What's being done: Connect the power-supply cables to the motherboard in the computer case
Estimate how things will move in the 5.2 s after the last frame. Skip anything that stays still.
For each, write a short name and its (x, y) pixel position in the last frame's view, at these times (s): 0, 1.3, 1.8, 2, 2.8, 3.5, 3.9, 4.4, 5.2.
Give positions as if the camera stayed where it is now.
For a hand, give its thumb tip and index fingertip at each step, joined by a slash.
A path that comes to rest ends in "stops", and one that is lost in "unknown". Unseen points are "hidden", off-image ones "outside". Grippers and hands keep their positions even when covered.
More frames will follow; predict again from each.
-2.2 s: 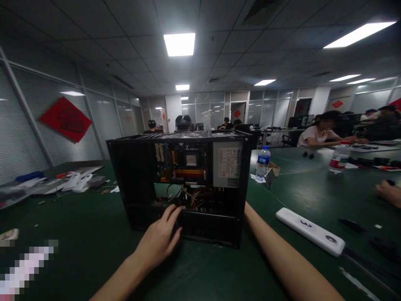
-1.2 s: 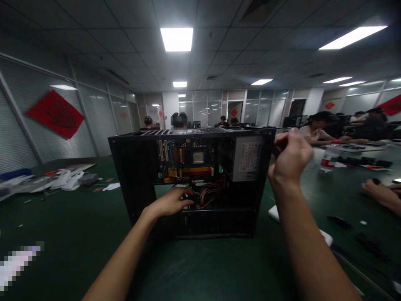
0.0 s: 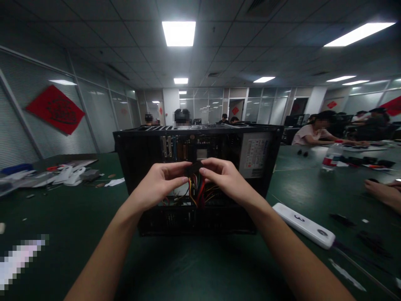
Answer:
multicolored power cable bundle with black connector: (197, 182) (196, 184) (197, 185) (197, 185) (202, 187) (202, 188) (203, 189) (204, 189) (204, 184)
left hand: (191, 180)/(192, 164) (195, 195)/(197, 172) (197, 195)/(195, 174) (197, 195)/(194, 174) (207, 195)/(199, 171) (208, 196)/(201, 176) (211, 199)/(201, 178) (213, 201)/(203, 178) (207, 190)/(201, 165)
right hand: (198, 171)/(196, 167) (193, 190)/(181, 174) (197, 191)/(180, 172) (196, 190)/(180, 171) (203, 189)/(188, 161) (203, 189)/(188, 162) (202, 186)/(188, 163) (204, 187)/(188, 165) (201, 181)/(189, 161)

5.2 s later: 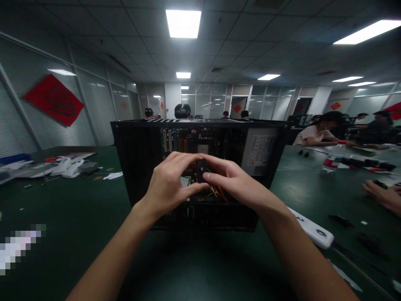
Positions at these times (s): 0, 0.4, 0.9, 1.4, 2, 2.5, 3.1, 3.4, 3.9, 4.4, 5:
multicolored power cable bundle with black connector: (206, 179) (207, 172) (201, 183) (200, 182) (199, 183) (200, 183) (202, 183) (202, 183) (202, 182) (205, 180) (203, 184)
left hand: (208, 186)/(203, 160) (202, 172)/(197, 169) (195, 172)/(195, 180) (200, 175)/(197, 182) (200, 174)/(197, 181) (202, 178)/(200, 184) (196, 179)/(195, 186) (197, 178)/(194, 183) (197, 176)/(194, 179) (205, 187)/(202, 194) (199, 189)/(197, 195)
right hand: (203, 176)/(191, 155) (205, 162)/(198, 153) (205, 169)/(206, 164) (204, 172)/(207, 168) (203, 173)/(205, 170) (204, 173)/(206, 170) (204, 173)/(206, 170) (204, 173)/(206, 171) (205, 173)/(206, 167) (207, 169)/(205, 166) (209, 177)/(206, 176)

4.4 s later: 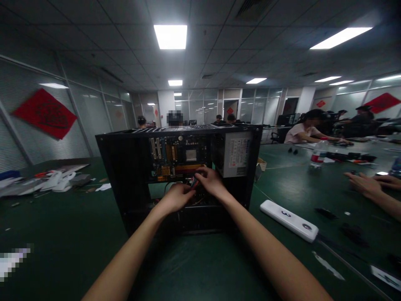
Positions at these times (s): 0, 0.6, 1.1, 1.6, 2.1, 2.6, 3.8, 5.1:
left hand: (195, 192)/(192, 199) (189, 195)/(188, 201) (190, 194)/(187, 201) (188, 192)/(187, 198) (190, 191)/(188, 197) (186, 181)/(185, 184) stops
right hand: (196, 174)/(194, 171) (199, 182)/(197, 181) (200, 181)/(199, 183) stops

